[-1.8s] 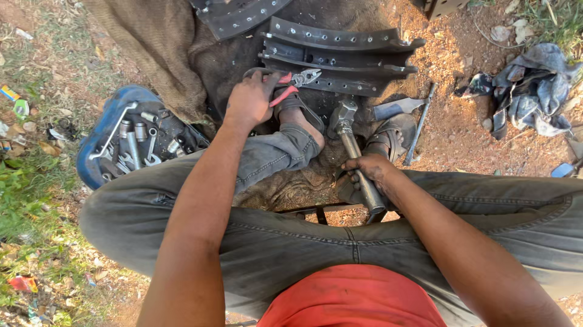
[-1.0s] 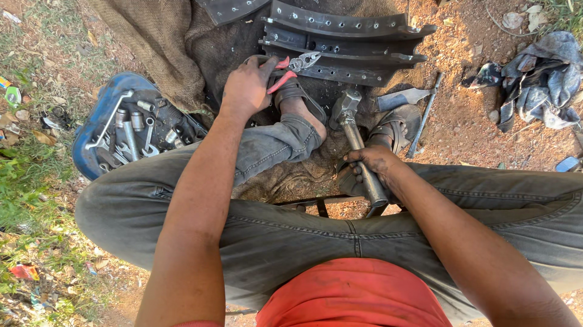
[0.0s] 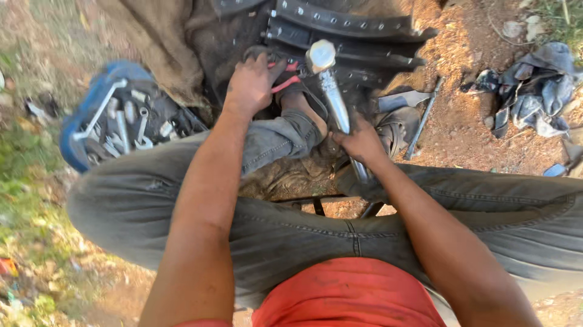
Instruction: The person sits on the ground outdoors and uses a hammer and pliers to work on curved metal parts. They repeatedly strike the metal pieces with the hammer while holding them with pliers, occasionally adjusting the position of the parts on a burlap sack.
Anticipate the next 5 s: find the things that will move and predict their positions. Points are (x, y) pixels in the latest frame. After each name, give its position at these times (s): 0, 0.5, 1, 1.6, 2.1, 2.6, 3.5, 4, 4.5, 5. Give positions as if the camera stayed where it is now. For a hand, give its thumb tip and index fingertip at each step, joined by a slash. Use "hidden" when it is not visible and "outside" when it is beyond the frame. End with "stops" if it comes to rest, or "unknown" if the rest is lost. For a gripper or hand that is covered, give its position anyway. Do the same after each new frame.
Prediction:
steel hammer: (334, 100) (357, 141) (358, 137) (354, 138) (353, 134) (327, 95) (354, 140) stops
red-handled pliers: (293, 74) (291, 56) (284, 61) (283, 62) (282, 63) (277, 65) (288, 13) (298, 13) stops
left hand: (264, 85)/(282, 58) (262, 78)/(271, 45) (254, 84)/(266, 49) (254, 83)/(263, 52) (250, 82)/(262, 52) (251, 86)/(265, 51) (262, 50)/(266, 6) (269, 48)/(275, 7) stops
right hand: (331, 135)/(342, 109) (347, 155)/(353, 155) (351, 154)/(360, 148) (348, 155)/(360, 144) (342, 145)/(353, 129) (324, 117)/(334, 95) (347, 153)/(355, 149) stops

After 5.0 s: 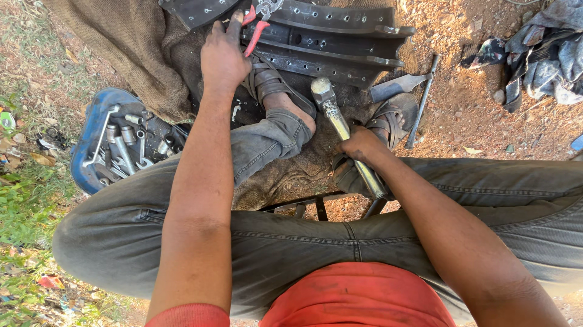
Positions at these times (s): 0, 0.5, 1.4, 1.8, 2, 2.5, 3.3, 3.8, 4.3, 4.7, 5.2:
steel hammer: (344, 133) (344, 132) (397, 25) (325, 68) (342, 122) (343, 140) (401, 20) (332, 82) (354, 123) (348, 118) (391, 12)
red-handled pliers: (260, 15) (259, 15) (259, 24) (259, 18) (254, 10) (245, 9) (246, 21) (255, 13) (246, 8) (246, 12) (252, 20)
left hand: (239, 55)/(236, 12) (239, 55)/(235, 11) (236, 53)/(237, 13) (234, 47)/(234, 5) (237, 46)/(232, 3) (233, 45)/outside (234, 49)/(223, 17) (234, 45)/outside (227, 36)/outside (234, 40)/(223, 3) (231, 38)/(229, 16)
right hand: (339, 149)/(350, 140) (339, 148)/(351, 140) (328, 70)/(346, 54) (311, 95)/(321, 87) (333, 148)/(348, 146) (337, 157)/(347, 148) (327, 52)/(345, 34) (315, 111)/(326, 106) (343, 142)/(348, 138) (338, 141)/(347, 123) (315, 43)/(328, 40)

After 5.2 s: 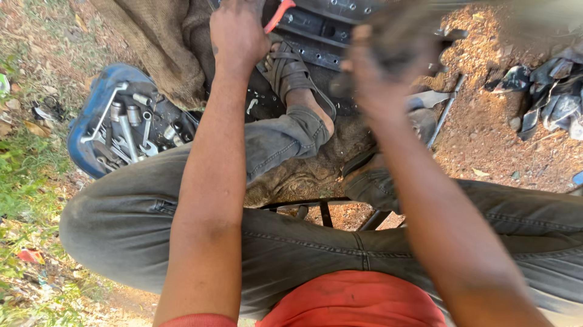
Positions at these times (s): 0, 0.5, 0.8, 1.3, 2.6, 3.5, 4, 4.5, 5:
steel hammer: (442, 18) (371, 95) (381, 135) (371, 138) (333, 64) (367, 136) (369, 133) (372, 133) (375, 132)
red-handled pliers: (281, 9) outside outside (277, 13) (279, 20) (276, 17) (276, 27) (272, 33) (272, 33)
left hand: (258, 24)/(259, 2) (256, 29)/outside (247, 30)/outside (255, 40)/(254, 2) (249, 47)/(255, 6) (241, 45)/(254, 6) (238, 52)/(252, 13) (242, 62)/(253, 22) (239, 63)/(252, 21)
right hand: (355, 42)/(368, 40) (350, 123)/(363, 111) (366, 154)/(372, 154) (357, 154)/(365, 138) (324, 86)/(340, 74) (355, 150)/(367, 147) (358, 149)/(366, 148) (360, 148)/(369, 146) (362, 148)/(372, 146)

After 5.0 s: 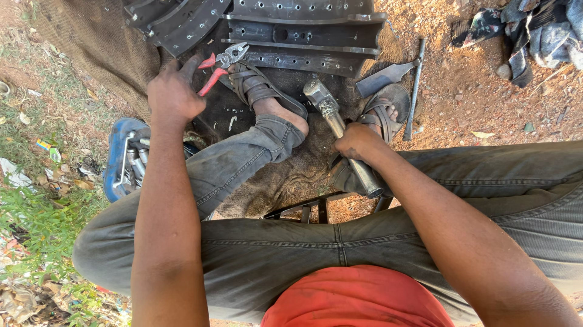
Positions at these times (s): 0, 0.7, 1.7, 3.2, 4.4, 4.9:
steel hammer: (339, 132) (357, 77) (348, 131) (344, 159) stops
red-handled pliers: (220, 63) (224, 70) (231, 59) (168, 69) (139, 64) (156, 62)
curved metal brake shoe: (302, 35) (302, 35) (302, 35) (296, 59) (305, 62) (305, 62)
worn brake lining piece: hidden hidden hidden hidden (281, 50) outside
left hand: (196, 96)/(197, 56) (194, 96)/(201, 65) (200, 88)/(204, 49) (158, 105)/(145, 75) (147, 89)/(126, 71) (155, 94)/(142, 72)
right hand: (336, 149)/(348, 145) (317, 145)/(324, 119) (340, 145)/(345, 148) (249, 42)/outside (267, 13)/(277, 6) (243, 25)/(239, 24)

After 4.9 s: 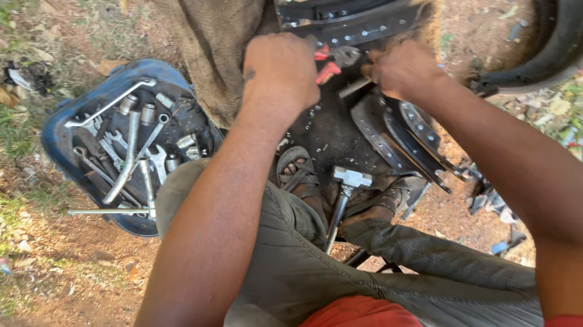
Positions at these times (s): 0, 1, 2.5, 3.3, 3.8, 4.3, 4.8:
red-handled pliers: (332, 62) (352, 90) (348, 85) (364, 87) (365, 86) (368, 75) (343, 69)
curved metal brake shoe: (401, 134) (401, 134) (402, 140) (448, 158) (434, 168) (452, 169) (452, 169)
worn brake lining piece: (401, 45) (432, 169) hidden hidden hidden hidden hidden
short dark metal cylinder: (355, 87) hidden hidden hidden hidden hidden (382, 84)
left hand: (304, 83)/(304, 56) (316, 113)/(330, 76) (309, 107)/(327, 72) (324, 109)/(332, 75) (322, 110)/(336, 74) (319, 102)/(337, 58) (306, 102)/(315, 58)
right hand: (379, 76)/(370, 70) (459, 188)/(452, 181) (387, 206)/(420, 205) (507, 192)/(539, 184) (478, 214)/(506, 203) (388, 162)/(396, 142) (386, 92)/(388, 79)

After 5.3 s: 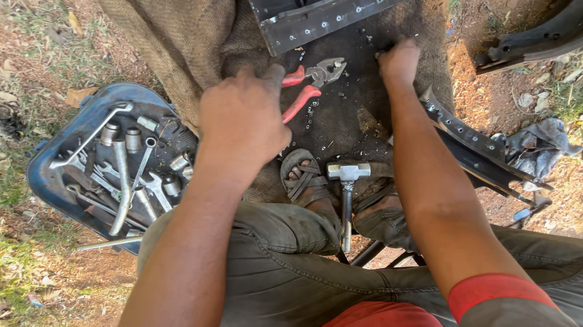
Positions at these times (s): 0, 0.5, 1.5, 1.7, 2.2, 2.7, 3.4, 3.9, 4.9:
red-handled pliers: (307, 82) (302, 84) (305, 82) (303, 82) (303, 80) (303, 80) (310, 84) (327, 86) (309, 70)
curved metal brake shoe: (469, 153) (469, 153) (469, 153) (469, 153) (469, 153) (469, 153) (469, 153) (437, 144) (388, 46)
short dark metal cylinder: (381, 55) (361, 35) (340, 92) (338, 90) (341, 74) (337, 89) (421, 130) hidden hidden
left hand: (272, 123)/(275, 76) (275, 122)/(270, 81) (282, 116)/(271, 81) (279, 115)/(269, 82) (285, 110)/(267, 80) (280, 110)/(271, 78) (279, 118)/(276, 79) (297, 117)/(293, 84) (294, 89)/(275, 74)
right hand: (377, 54)/(389, 42) (363, 40)/(363, 24) (336, 99)/(341, 87) (331, 102)/(337, 93) (337, 80)/(350, 60) (328, 99)/(332, 87) (410, 143)/(419, 123) (427, 162)/(455, 126) (367, 77)/(370, 88)

